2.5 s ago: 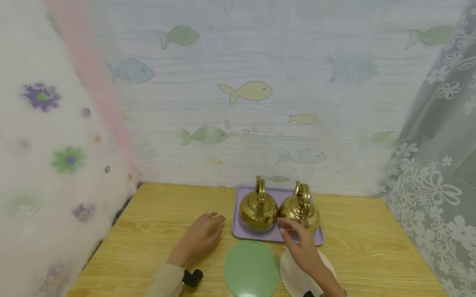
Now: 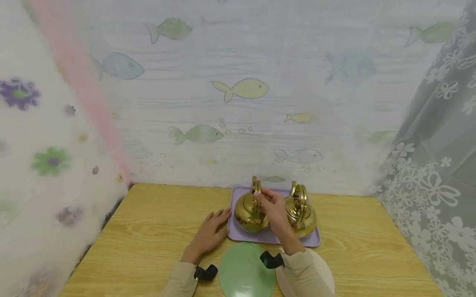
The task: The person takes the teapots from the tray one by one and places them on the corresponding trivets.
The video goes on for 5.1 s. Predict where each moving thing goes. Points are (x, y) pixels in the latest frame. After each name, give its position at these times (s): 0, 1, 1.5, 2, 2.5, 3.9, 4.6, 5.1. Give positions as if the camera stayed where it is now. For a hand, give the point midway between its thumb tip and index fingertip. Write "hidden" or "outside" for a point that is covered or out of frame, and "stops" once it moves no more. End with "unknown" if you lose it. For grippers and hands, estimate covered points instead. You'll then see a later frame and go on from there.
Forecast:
gold metal teapot: (253, 211) (253, 212) (253, 213) (253, 214) (251, 216) (248, 224) (247, 228) (247, 230)
right hand: (254, 190) (253, 189) (256, 190) (256, 189) (256, 190) (252, 198) (248, 203) (250, 206)

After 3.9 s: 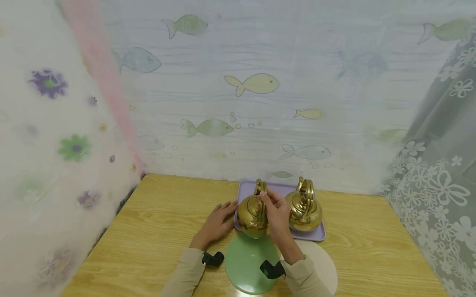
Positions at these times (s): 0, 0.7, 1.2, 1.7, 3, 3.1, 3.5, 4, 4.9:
gold metal teapot: (255, 215) (253, 219) (254, 221) (254, 224) (251, 229) (251, 229) (252, 233) (253, 238) (252, 252)
right hand: (259, 190) (256, 196) (257, 198) (259, 200) (252, 209) (252, 210) (254, 212) (253, 219) (254, 232)

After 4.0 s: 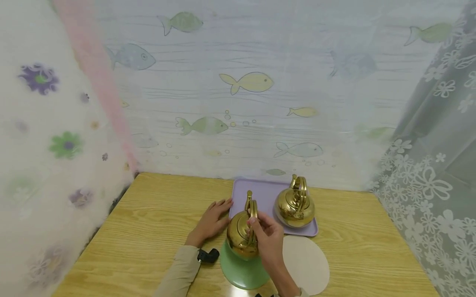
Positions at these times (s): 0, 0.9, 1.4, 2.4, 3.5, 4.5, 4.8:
gold metal teapot: (248, 234) (247, 248) (246, 250) stops
right hand: (248, 215) (249, 228) (247, 230) (246, 233) (246, 234) (246, 238) (247, 242)

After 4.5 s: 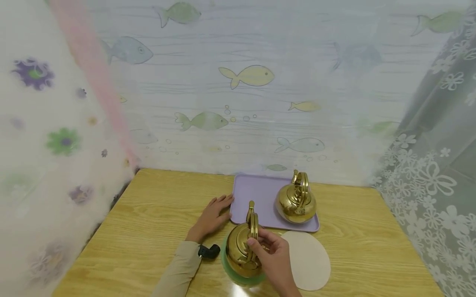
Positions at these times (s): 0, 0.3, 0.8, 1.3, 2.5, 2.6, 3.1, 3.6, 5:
right hand: (247, 235) (247, 239) (256, 247) (273, 249) (309, 214) (311, 208) (314, 189) (307, 183) (298, 178)

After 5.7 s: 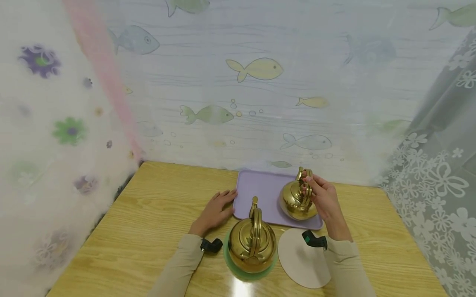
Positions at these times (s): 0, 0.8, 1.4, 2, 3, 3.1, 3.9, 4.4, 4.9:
right hand: (303, 176) (304, 176) (305, 179) (306, 179) (307, 181) (307, 181) (307, 183) stops

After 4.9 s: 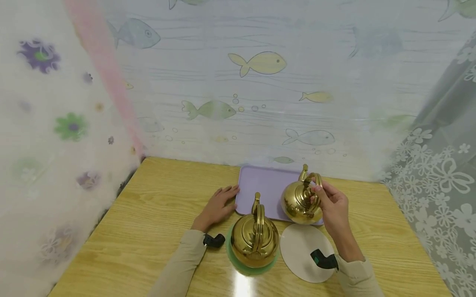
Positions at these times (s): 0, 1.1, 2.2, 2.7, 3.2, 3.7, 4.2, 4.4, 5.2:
gold metal teapot: (302, 202) (304, 209) (306, 219) (315, 230) (317, 234) (316, 236) (317, 241) (317, 243) (320, 251)
right hand: (312, 182) (313, 188) (315, 197) (326, 207) (327, 211) (327, 214) (328, 219) (329, 221) (332, 229)

